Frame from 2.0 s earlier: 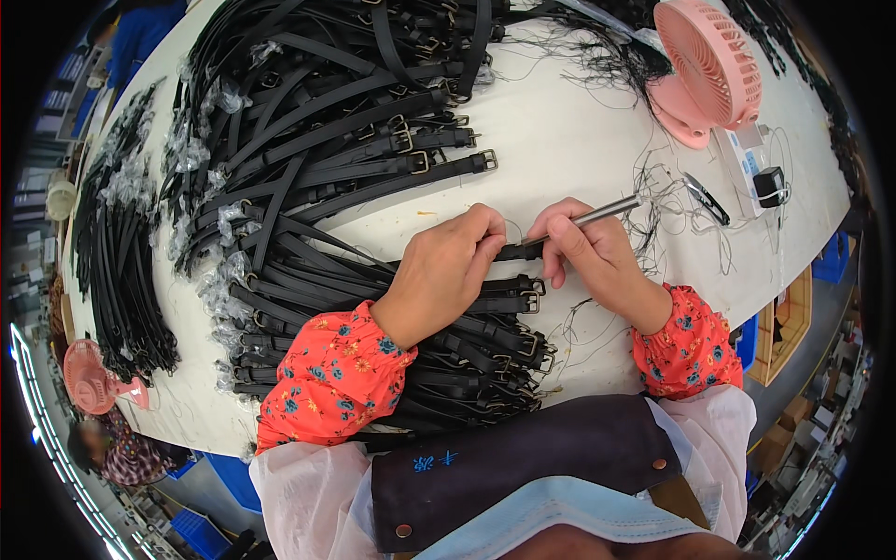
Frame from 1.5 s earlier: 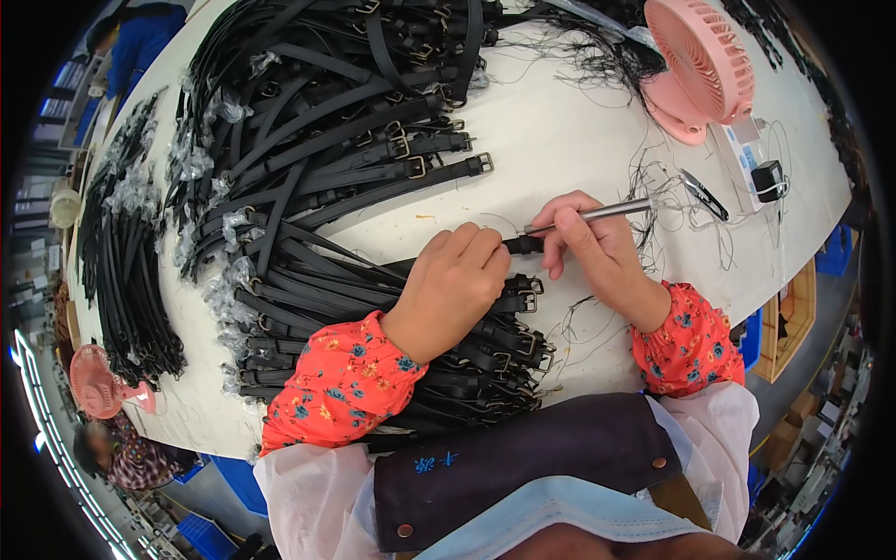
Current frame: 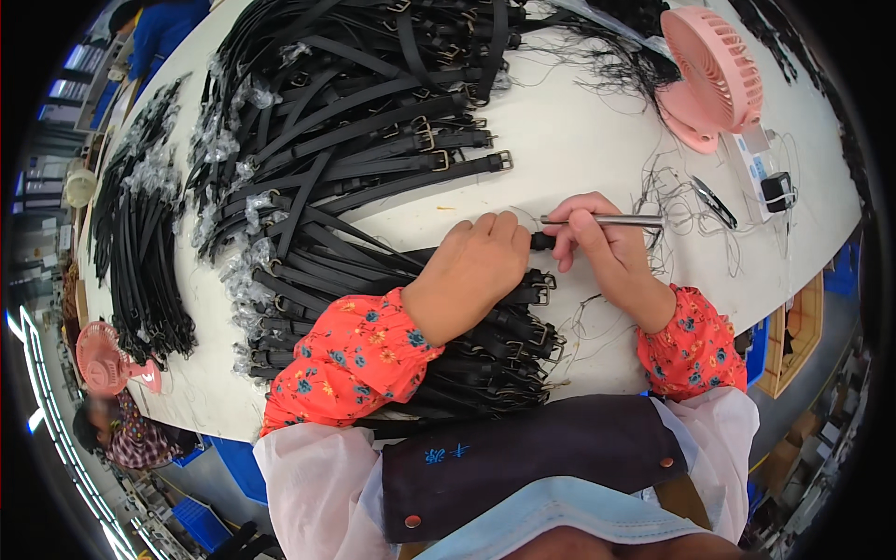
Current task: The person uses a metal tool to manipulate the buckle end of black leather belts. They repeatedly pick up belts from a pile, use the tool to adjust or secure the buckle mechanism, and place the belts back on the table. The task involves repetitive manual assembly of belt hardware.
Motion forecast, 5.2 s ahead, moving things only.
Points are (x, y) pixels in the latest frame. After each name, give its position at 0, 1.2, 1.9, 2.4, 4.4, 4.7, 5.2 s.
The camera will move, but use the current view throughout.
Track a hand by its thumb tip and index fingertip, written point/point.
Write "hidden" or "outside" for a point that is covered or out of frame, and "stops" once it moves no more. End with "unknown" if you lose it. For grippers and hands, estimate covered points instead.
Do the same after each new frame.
silver pen-shaped metal tool: (602, 220) (608, 220) (565, 249) (572, 234) (595, 223) (592, 232) (592, 231)
left hand: (498, 257)/(504, 249) (516, 254)/(512, 238) (509, 257)/(506, 247) (515, 245)/(510, 237) (512, 244)/(505, 237) (513, 244)/(506, 238) (506, 227)/(500, 217)
right hand: (575, 215)/(553, 219) (575, 219)/(557, 214) (548, 256)/(541, 236) (551, 239)/(545, 212) (561, 226)/(553, 247) (559, 235)/(549, 247) (560, 234)/(547, 248)

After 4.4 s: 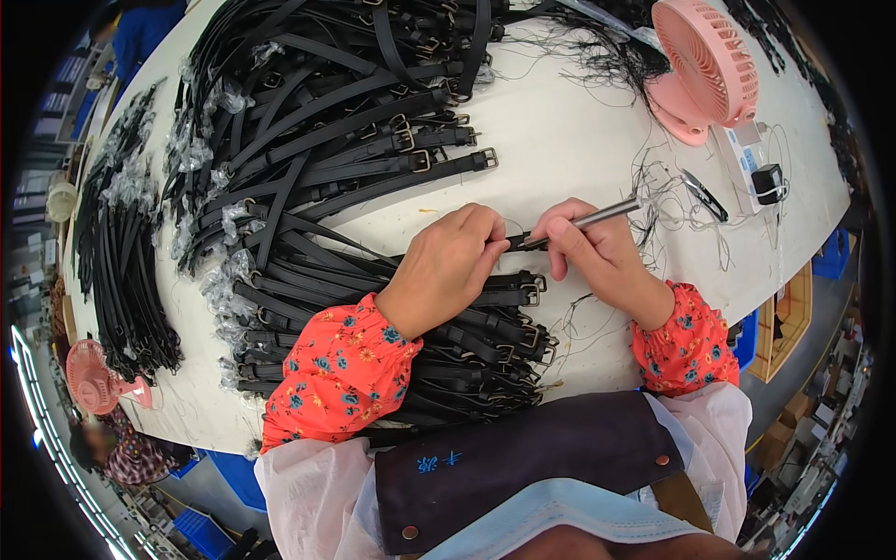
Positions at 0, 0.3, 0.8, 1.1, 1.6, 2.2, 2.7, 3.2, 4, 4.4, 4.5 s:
silver pen-shaped metal tool: (584, 221) (581, 230) (581, 229) (580, 229) (602, 215) (603, 216) (557, 234) (561, 246) (599, 232) (589, 247) (586, 248)
left hand: (498, 244)/(491, 237) (499, 244)/(492, 238) (490, 227)/(484, 216) (491, 228)/(487, 217) (502, 250)/(502, 234) (486, 256)/(495, 236) (494, 256)/(492, 235) (499, 263)/(502, 224) (490, 254)/(490, 241) unknown
right hand: (549, 225)/(540, 247) (547, 235)/(537, 246) (548, 234)/(534, 247) (548, 234)/(534, 248) (570, 213)/(547, 229) (575, 214)/(549, 226) (532, 247)/(528, 216) (524, 263)/(525, 230) (564, 233)/(546, 223) (552, 250)/(538, 252) (551, 251)/(537, 253)

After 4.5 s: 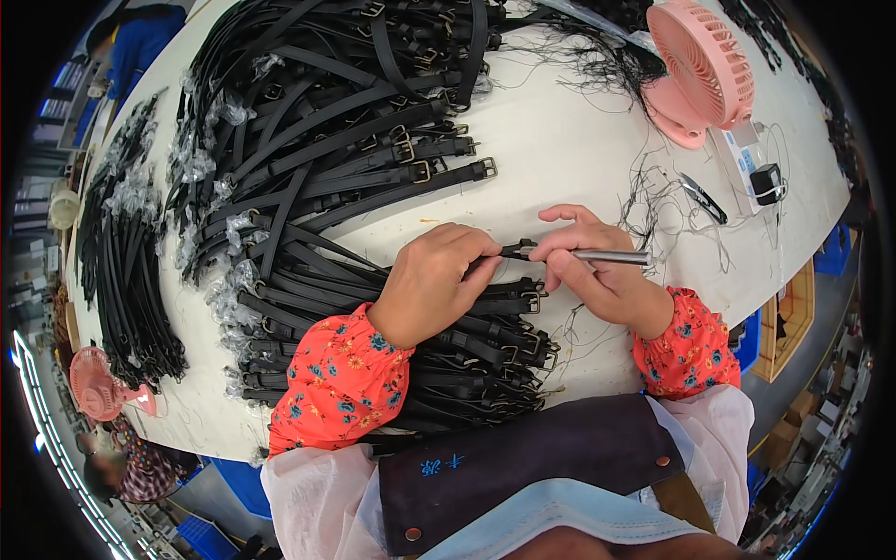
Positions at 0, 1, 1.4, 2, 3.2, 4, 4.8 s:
silver pen-shaped metal tool: (585, 255) (585, 255) (593, 233) (589, 237) (583, 236) (587, 233) (580, 236)
left hand: (494, 261)/(490, 255) (491, 262)/(491, 252) (489, 265)/(490, 259) (498, 260)/(505, 245) (491, 254)/(489, 248) (492, 268)/(497, 254) unknown
right hand: (550, 259)/(536, 261) (548, 257)/(538, 257) (565, 233)/(545, 219) (561, 236)/(538, 222) (550, 238)/(531, 252) (559, 230)/(536, 241) (551, 238)/(534, 254)

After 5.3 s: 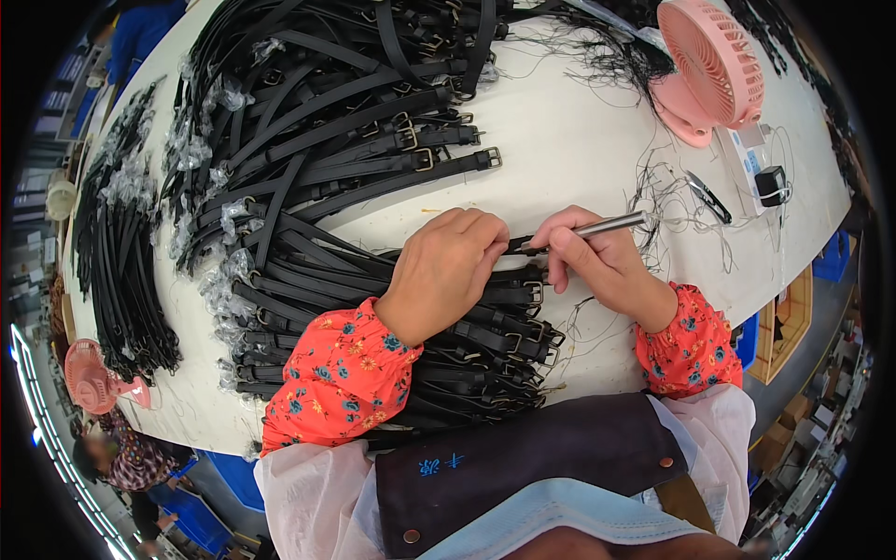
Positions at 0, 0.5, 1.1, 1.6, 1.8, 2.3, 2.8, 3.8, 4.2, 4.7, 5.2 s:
silver pen-shaped metal tool: (586, 231) (587, 231) (586, 234) (597, 223) (599, 220) (603, 218) (605, 209) (584, 222) (582, 223) stops
black leather belt with buckle: (517, 246) (517, 246) (515, 247) (512, 315) (507, 284) stops
black leather belt with buckle: (389, 186) (389, 186) (389, 186) (389, 186) (365, 193) (359, 212) (385, 246) stops
left hand: (497, 246)/(498, 240) (496, 246)/(497, 240) (494, 244)/(494, 236) (488, 307)/(493, 294) (455, 214)/(462, 176) (459, 213)/(465, 194) (499, 263)/(505, 232) (495, 243)/(492, 239) stops

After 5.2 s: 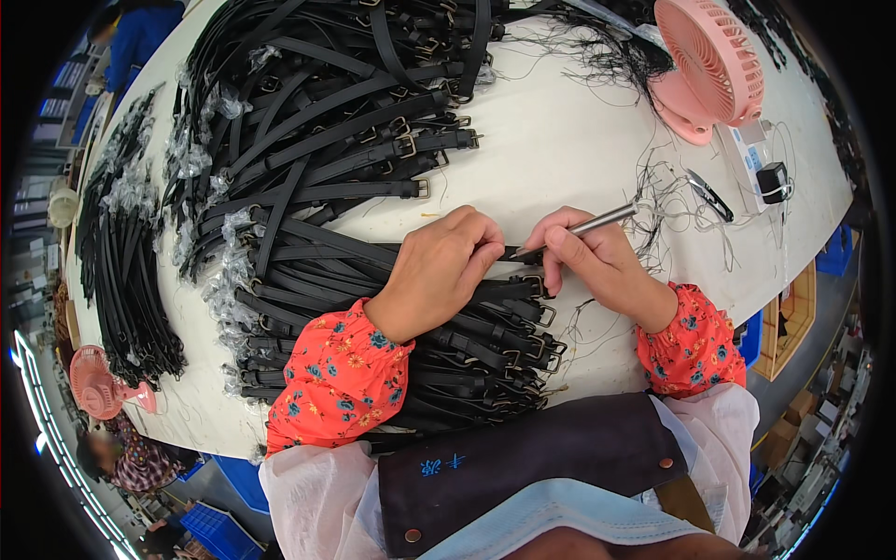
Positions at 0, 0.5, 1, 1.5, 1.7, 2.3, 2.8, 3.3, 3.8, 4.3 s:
silver pen-shaped metal tool: (580, 230) (592, 218) (597, 216) (588, 223) (583, 226) (580, 229) (584, 224) (580, 226) (589, 224) (569, 259)
black leather belt with buckle: (385, 255) (379, 255) (386, 245) (387, 242) (387, 242) (388, 243) (387, 243) (386, 242) (368, 262) hidden
black leather belt with buckle: (358, 189) (358, 189) (358, 189) (358, 189) (358, 189) (358, 189) (358, 189) (358, 189) (358, 189) (298, 202)
left hand: (493, 246)/(489, 242) (487, 263)/(485, 252) (494, 261)/(496, 243) (491, 250)/(491, 242) (489, 245)/(488, 239) (486, 243)/(486, 237) (490, 239)/(492, 230) (489, 235)/(487, 230) (478, 254)/(480, 245) (386, 206)/(386, 182)
right hand: (549, 228)/(531, 250) (570, 214)/(542, 228) (576, 209)/(545, 222) (562, 220)/(538, 236) (557, 224)/(534, 240) (552, 228)/(529, 243) (558, 222)/(532, 235) (554, 225)/(529, 238) (566, 224)/(536, 223) (542, 263)/(517, 255)

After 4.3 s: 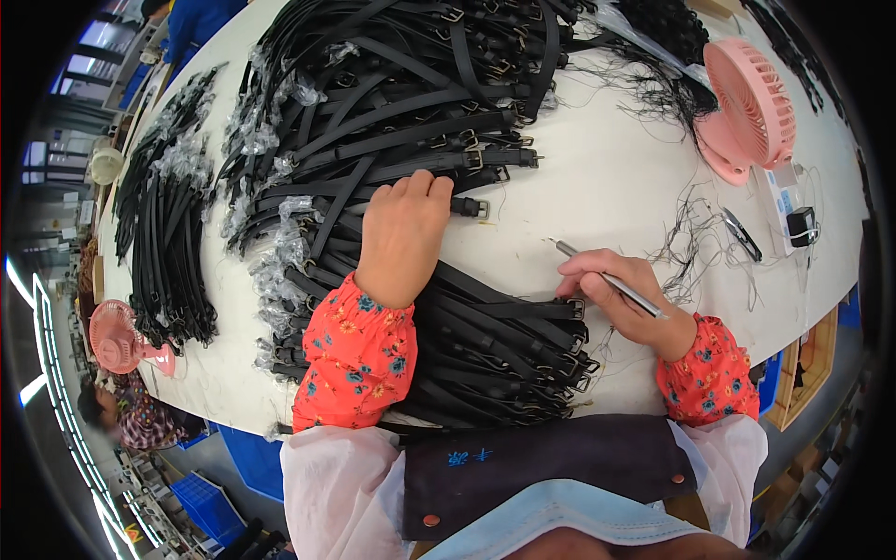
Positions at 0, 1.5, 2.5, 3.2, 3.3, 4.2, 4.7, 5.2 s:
silver pen-shaped metal tool: (609, 279) (622, 245) (624, 244) (623, 244) (623, 244) (630, 240) (638, 236) (628, 244)
black leather belt with buckle: (364, 193) (440, 221) stops
left hand: (444, 211)/(447, 188) (545, 258)/(540, 254) (538, 246)/(541, 230) (543, 269)/(543, 265) (543, 269)/(543, 265) (542, 260)/(544, 246) (535, 278)/(535, 265) (538, 268)/(540, 260)
right hand: (585, 279)/(563, 270) (606, 238)/(579, 264) (605, 236)/(587, 279) (602, 237)/(580, 267) (602, 237)/(578, 267) (610, 233)/(584, 259) (623, 223)/(589, 238) (610, 234)/(585, 263)

